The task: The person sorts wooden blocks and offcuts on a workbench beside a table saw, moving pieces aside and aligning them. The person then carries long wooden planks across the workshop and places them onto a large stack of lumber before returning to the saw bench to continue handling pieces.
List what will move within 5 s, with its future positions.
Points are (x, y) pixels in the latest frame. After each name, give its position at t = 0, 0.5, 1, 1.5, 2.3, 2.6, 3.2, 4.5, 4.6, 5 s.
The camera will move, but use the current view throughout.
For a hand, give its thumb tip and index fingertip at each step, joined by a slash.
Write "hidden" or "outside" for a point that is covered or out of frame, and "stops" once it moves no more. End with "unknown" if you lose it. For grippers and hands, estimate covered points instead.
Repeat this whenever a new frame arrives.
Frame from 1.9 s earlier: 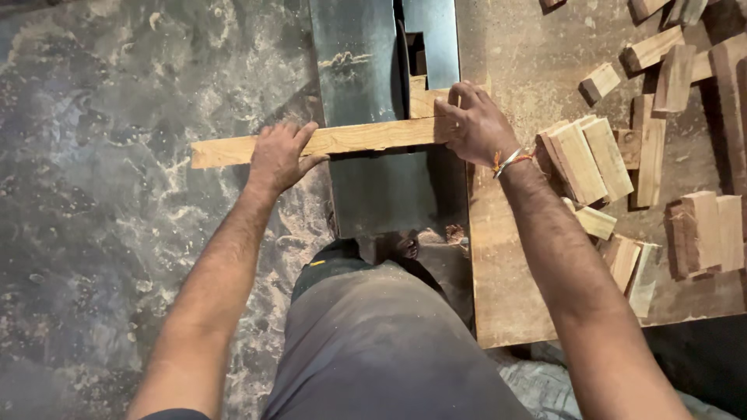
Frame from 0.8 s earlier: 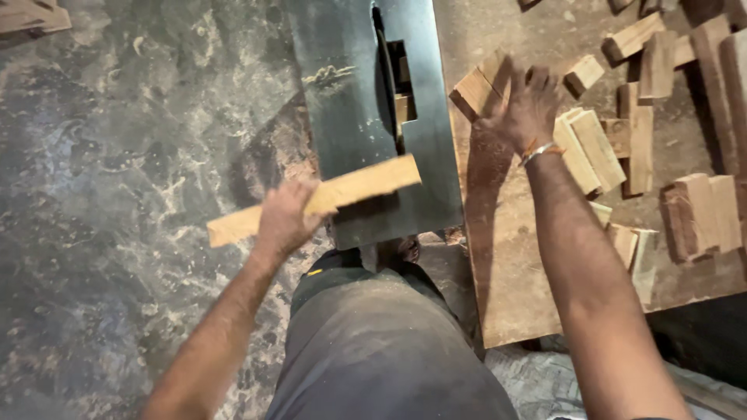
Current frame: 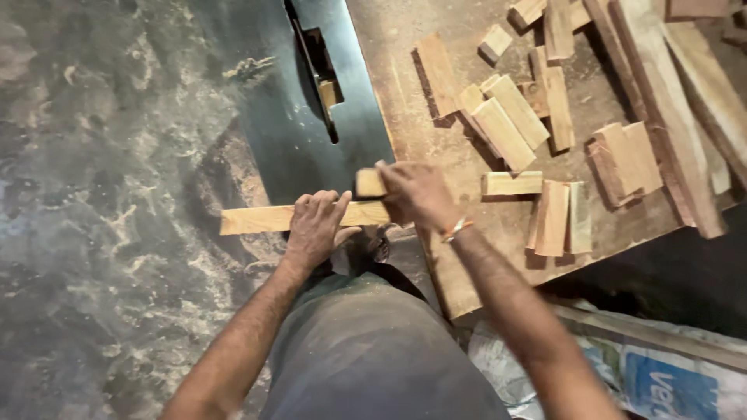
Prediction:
light wooden strip: (309, 217) (326, 222) (327, 228) (300, 220) (271, 140) (260, 111) (215, 115) (277, 210) (288, 212) (352, 224)
wooden template block: (383, 182) (390, 193) (391, 197) (371, 183) (327, 98) (318, 68) (326, 31) (475, 48) (466, 63) (399, 181)
short cut wooden block: hidden hidden hidden hidden hidden hidden (336, 70) (434, 79) stops
left hand: (358, 232)/(348, 192) (391, 232)/(388, 197) (391, 234)/(389, 202) (363, 225)/(361, 193) (257, 161)/(246, 134) (248, 130)/(237, 103) (229, 125)/(212, 97) (288, 224)/(266, 202) (301, 226)/(281, 203) (363, 238)/(365, 211)
right hand: (387, 202)/(379, 165) (420, 220)/(437, 193) (417, 222)/(433, 195) (395, 216)/(370, 177) (356, 134)/(324, 92) (344, 106)/(313, 62) (330, 75)/(326, 10) (452, 66)/(483, 40) (453, 74)/(485, 50) (406, 199)/(404, 177)

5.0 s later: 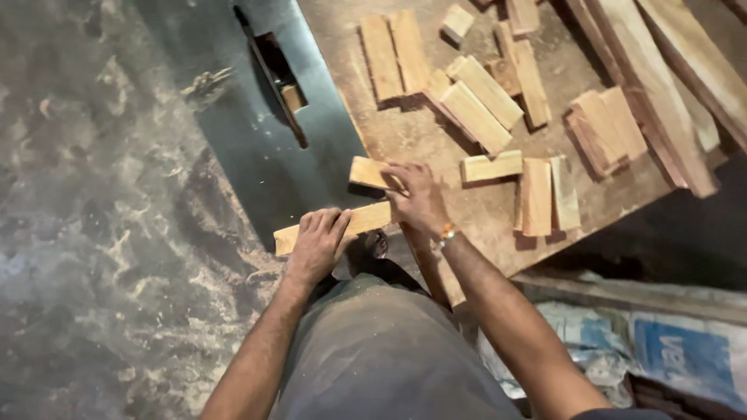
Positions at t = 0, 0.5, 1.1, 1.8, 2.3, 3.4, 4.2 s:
light wooden strip: (336, 226) (361, 225) (366, 222) (366, 217) (362, 214) (354, 226) (295, 165)
wooden template block: (379, 175) (391, 186) (390, 188) (387, 185) (384, 180) (372, 190) (322, 127)
left hand: (350, 239)/(347, 211) (385, 229)/(387, 200) (391, 231)/(387, 200) (389, 226)/(384, 198) (387, 222)/(383, 193) (382, 230)/(378, 201) (279, 192)/(257, 165)
right hand: (389, 193)/(384, 171) (409, 214)/(430, 186) (416, 214)/(442, 185) (469, 136)/(505, 99) (414, 193)/(424, 176) (390, 222)/(376, 185) (351, 157)/(320, 122)

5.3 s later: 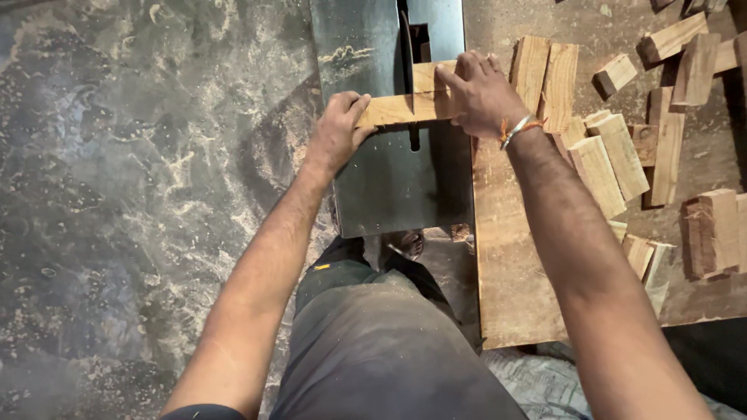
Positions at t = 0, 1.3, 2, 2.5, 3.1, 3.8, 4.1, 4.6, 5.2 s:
light wooden strip: (388, 111) (415, 255) (426, 263) (434, 268) (434, 270) (441, 274) (446, 277) (475, 294) (520, 357)
wooden template block: (441, 77) (551, 47) (556, 68) (545, 59) (551, 53) (554, 50) (553, 49) (545, 65) (545, 65)
short cut wooden block: hidden (532, 65) (530, 80) (533, 69) (533, 55) (528, 51) (526, 54) (516, 63) (516, 63)
left hand: (373, 131)/(368, 96) (404, 273)/(399, 245) (413, 280)/(411, 252) (423, 286)/(420, 256) (421, 288)/(419, 257) (430, 291)/(428, 261) (433, 295)/(431, 265) (459, 308)/(460, 282) (504, 358)/(508, 329)
right hand: (456, 122)/(436, 64) (510, 83)/(582, 52) (552, 113)/(592, 87) (514, 92)/(566, 73) (508, 73)/(567, 58) (516, 69)/(602, 51) (523, 102)/(581, 56) (499, 230)/(507, 207) (528, 383)/(538, 367)

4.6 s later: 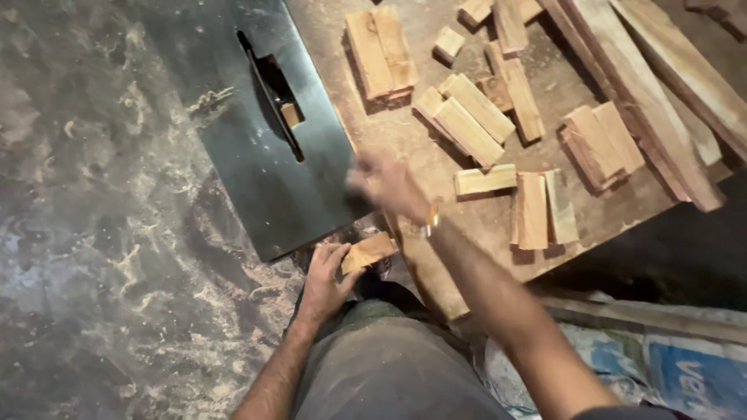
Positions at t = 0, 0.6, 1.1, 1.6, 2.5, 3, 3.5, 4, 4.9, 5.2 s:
light wooden strip: (368, 252) (431, 299) (546, 224) outside hidden hidden hidden hidden hidden hidden
long pale wooden plank: (648, 87) (648, 87) (648, 87) (620, 68) (435, 236) (353, 310) (368, 304) (388, 289) (384, 297) (378, 296)
stack of pale wooden blocks: (466, 119) (466, 119) (466, 119) (466, 119) (466, 119) (466, 119) (466, 119) (466, 119) (454, 69) (450, 53)
bunch of pinkish and greenish wooden blocks: (544, 209) (544, 209) (544, 209) (544, 209) (544, 209) (529, 182) (537, 171) (550, 143) (565, 149) (565, 149)
left hand: (358, 272)/(348, 246) (421, 307)/(416, 278) (518, 223)/(510, 208) (613, 201)/(602, 190) (502, 234)/(514, 219) (372, 324)/(397, 319) (400, 310)/(419, 308) (430, 283)/(445, 283) (406, 285)/(422, 280) (396, 278)/(412, 274)
right hand: (355, 180)/(359, 159) (442, 320)/(446, 300) (561, 236)/(556, 221) (700, 103)/(741, 82) (582, 262)/(582, 229) (522, 223)/(577, 189) (553, 212)/(587, 172) (575, 186)/(605, 147) (460, 102)/(499, 60) (470, 86)/(491, 32)

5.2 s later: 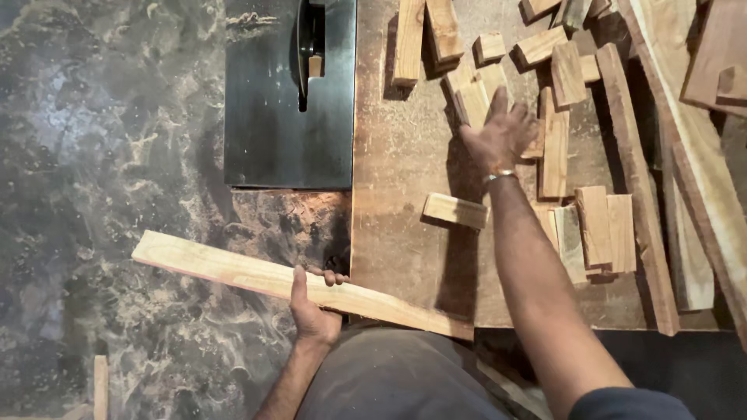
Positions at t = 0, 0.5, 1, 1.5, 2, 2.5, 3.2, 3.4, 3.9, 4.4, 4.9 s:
wooden template block: (444, 29) (444, 29) (444, 29) (440, 6) (429, 71) stops
short cut wooden block: (409, 40) (409, 40) (409, 40) (409, 35) (405, 91) (397, 89) stops
long pale wooden plank: (301, 286) (315, 260) (317, 244) (310, 240) (294, 255) (190, 236) (17, 75) (168, 101) (131, 119) (153, 78) (154, 85)
stack of pale wooden blocks: (480, 96) (516, 52) (495, 19) (492, 27) stops
left hand: (297, 269)/(316, 274) (314, 245)/(334, 252) (319, 230)/(337, 238) (314, 229)/(332, 237) (299, 241)/(318, 248) (173, 217)/(205, 217) (24, 87)/(33, 75) (144, 142)/(132, 110) (167, 137)/(165, 108) (189, 99)/(183, 67) (186, 106)/(183, 75)
right hand: (468, 129)/(510, 87) (492, 73)/(547, 36) (476, 36)/outside (397, 52)/outside (386, 120)/(435, 68) (374, 262)/(378, 237) (163, 209)/(176, 194) (243, 171)/(261, 151) (283, 141)/(293, 108) (291, 100)/(298, 63) (291, 108)/(298, 73)

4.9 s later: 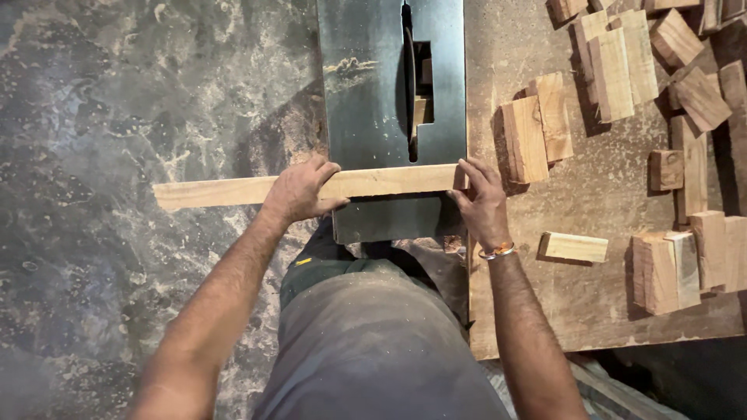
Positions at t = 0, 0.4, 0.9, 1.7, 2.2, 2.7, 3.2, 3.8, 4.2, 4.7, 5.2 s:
wooden template block: (553, 117) (553, 117) (553, 117) (587, 124) (591, 138) (619, 60) stops
short cut wooden block: (526, 140) (526, 140) (526, 140) (556, 144) (563, 162) (590, 80) (594, 92) stops
long pale wooden plank: (310, 186) (313, 184) (314, 187) (331, 212) (359, 213) (366, 203) (344, 205) (485, 181) (488, 167) (478, 164) (480, 157)
left hand: (343, 203)/(336, 170) (340, 201)/(335, 164) (348, 200)/(343, 168) (326, 237)/(307, 207) (352, 239)/(335, 209) (362, 235)/(333, 201) (362, 214)/(359, 191) (338, 185)/(327, 176) (339, 174)/(328, 166) (331, 167)/(322, 156) (334, 162)/(324, 147)
right hand: (450, 193)/(461, 160) (454, 192)/(464, 159) (442, 189)/(465, 153) (548, 171)/(583, 138) (556, 181)/(592, 148) (555, 93)/(610, 50) (423, 245)/(445, 197) (505, 193)/(497, 162) (502, 181)/(499, 147) (492, 176)/(491, 149) (491, 172)/(493, 142)

